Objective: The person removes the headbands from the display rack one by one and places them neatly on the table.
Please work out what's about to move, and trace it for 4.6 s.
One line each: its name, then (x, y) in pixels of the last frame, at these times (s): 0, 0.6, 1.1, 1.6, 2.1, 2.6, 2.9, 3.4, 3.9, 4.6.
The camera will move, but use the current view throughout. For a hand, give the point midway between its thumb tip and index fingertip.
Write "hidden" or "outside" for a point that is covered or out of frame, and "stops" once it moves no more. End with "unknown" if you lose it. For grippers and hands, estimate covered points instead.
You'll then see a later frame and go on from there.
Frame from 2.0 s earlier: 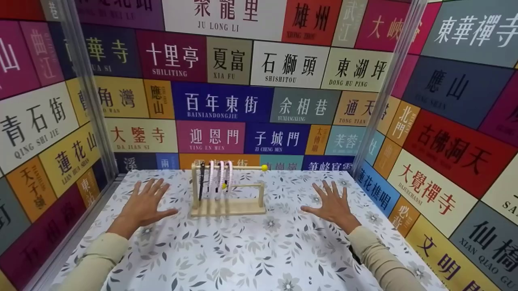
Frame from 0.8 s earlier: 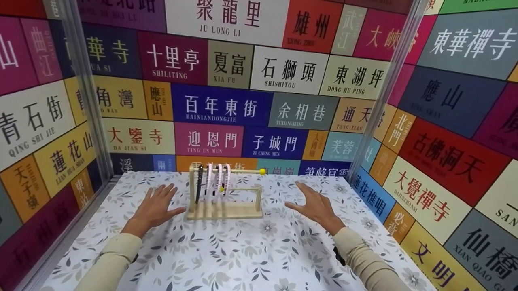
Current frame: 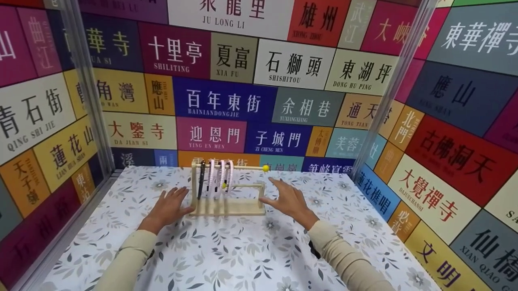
pale pink headband: (230, 175) (230, 175) (230, 175) (230, 175) (230, 174) (229, 173) (232, 172) (241, 168) (247, 168) (255, 167)
left hand: (197, 194) (198, 197) (200, 198) (204, 200) (204, 201) (204, 202) stops
right hand: (269, 185) (246, 185) (237, 183) (233, 186) (235, 186) (237, 184) (240, 182) (249, 178) (257, 175) (270, 172)

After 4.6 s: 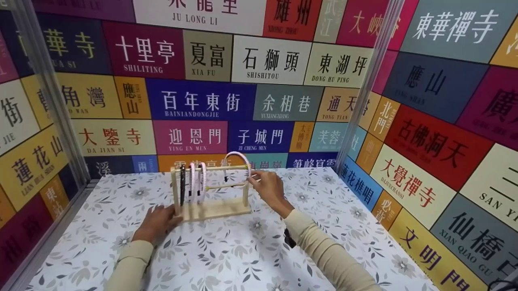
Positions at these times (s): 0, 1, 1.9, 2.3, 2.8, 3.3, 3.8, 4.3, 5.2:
pale pink headband: (237, 167) (262, 162) (266, 186) (267, 193) (266, 194) (265, 198) stops
right hand: (253, 172) (278, 164) (285, 184) (286, 190) (285, 187) (287, 192) (288, 192) (286, 183) (245, 176)

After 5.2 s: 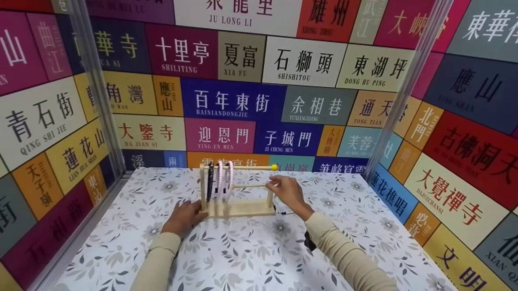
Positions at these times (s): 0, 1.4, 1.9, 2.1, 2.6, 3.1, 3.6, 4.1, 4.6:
pink wavy headband: (230, 177) (230, 177) (228, 173) (233, 171) (244, 163) (259, 158) (272, 157) (286, 157) (305, 166)
right hand: (271, 177) (233, 185) (240, 181) (244, 179) (257, 171) (274, 167) (286, 164) (301, 165) (321, 172)

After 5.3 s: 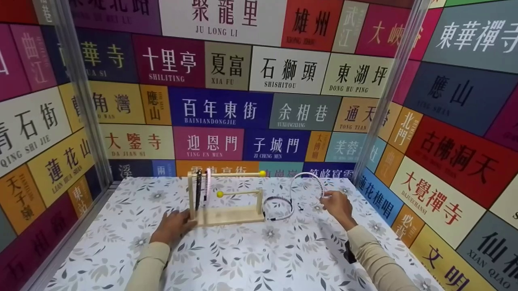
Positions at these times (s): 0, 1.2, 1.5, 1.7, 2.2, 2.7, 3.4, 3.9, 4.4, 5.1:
pink wavy headband: (308, 190) (312, 214) stops
right hand: (326, 193) (333, 207) (333, 207) (333, 206) (332, 203) (313, 192) (277, 189) (257, 189) (235, 194) (211, 195)

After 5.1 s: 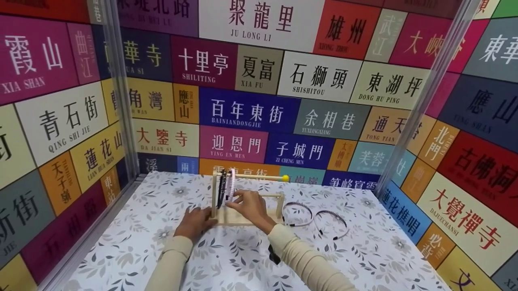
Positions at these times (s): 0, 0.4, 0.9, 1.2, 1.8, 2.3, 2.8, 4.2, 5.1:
light pink headband: (231, 184) (231, 184) (237, 177) (244, 172) (261, 168) (276, 168) (287, 169) (316, 186) (304, 221)
right hand: (234, 195) (237, 194) (244, 187) (252, 183) (269, 180) (286, 179) (297, 179) (329, 195) (325, 223)

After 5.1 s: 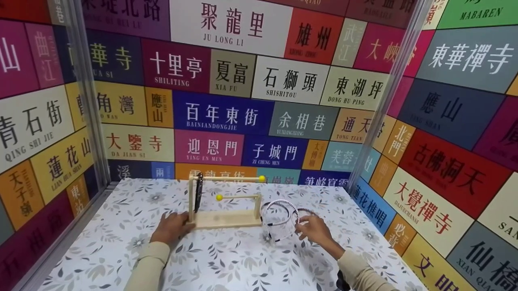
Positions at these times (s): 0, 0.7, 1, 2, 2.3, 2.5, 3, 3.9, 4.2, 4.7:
light pink headband: (281, 219) (274, 240) (273, 241) (272, 240) (272, 240) (272, 240) (272, 240) (272, 240) (272, 240) hidden
black beaded headband: (198, 192) (198, 192) (198, 192) (198, 192) (198, 192) (198, 192) (198, 192) (200, 189) (211, 186) (220, 177)
right hand: (300, 220) (294, 237) (294, 237) (273, 212) (251, 206) (234, 202) (211, 199) (206, 197) (211, 193) (226, 185)

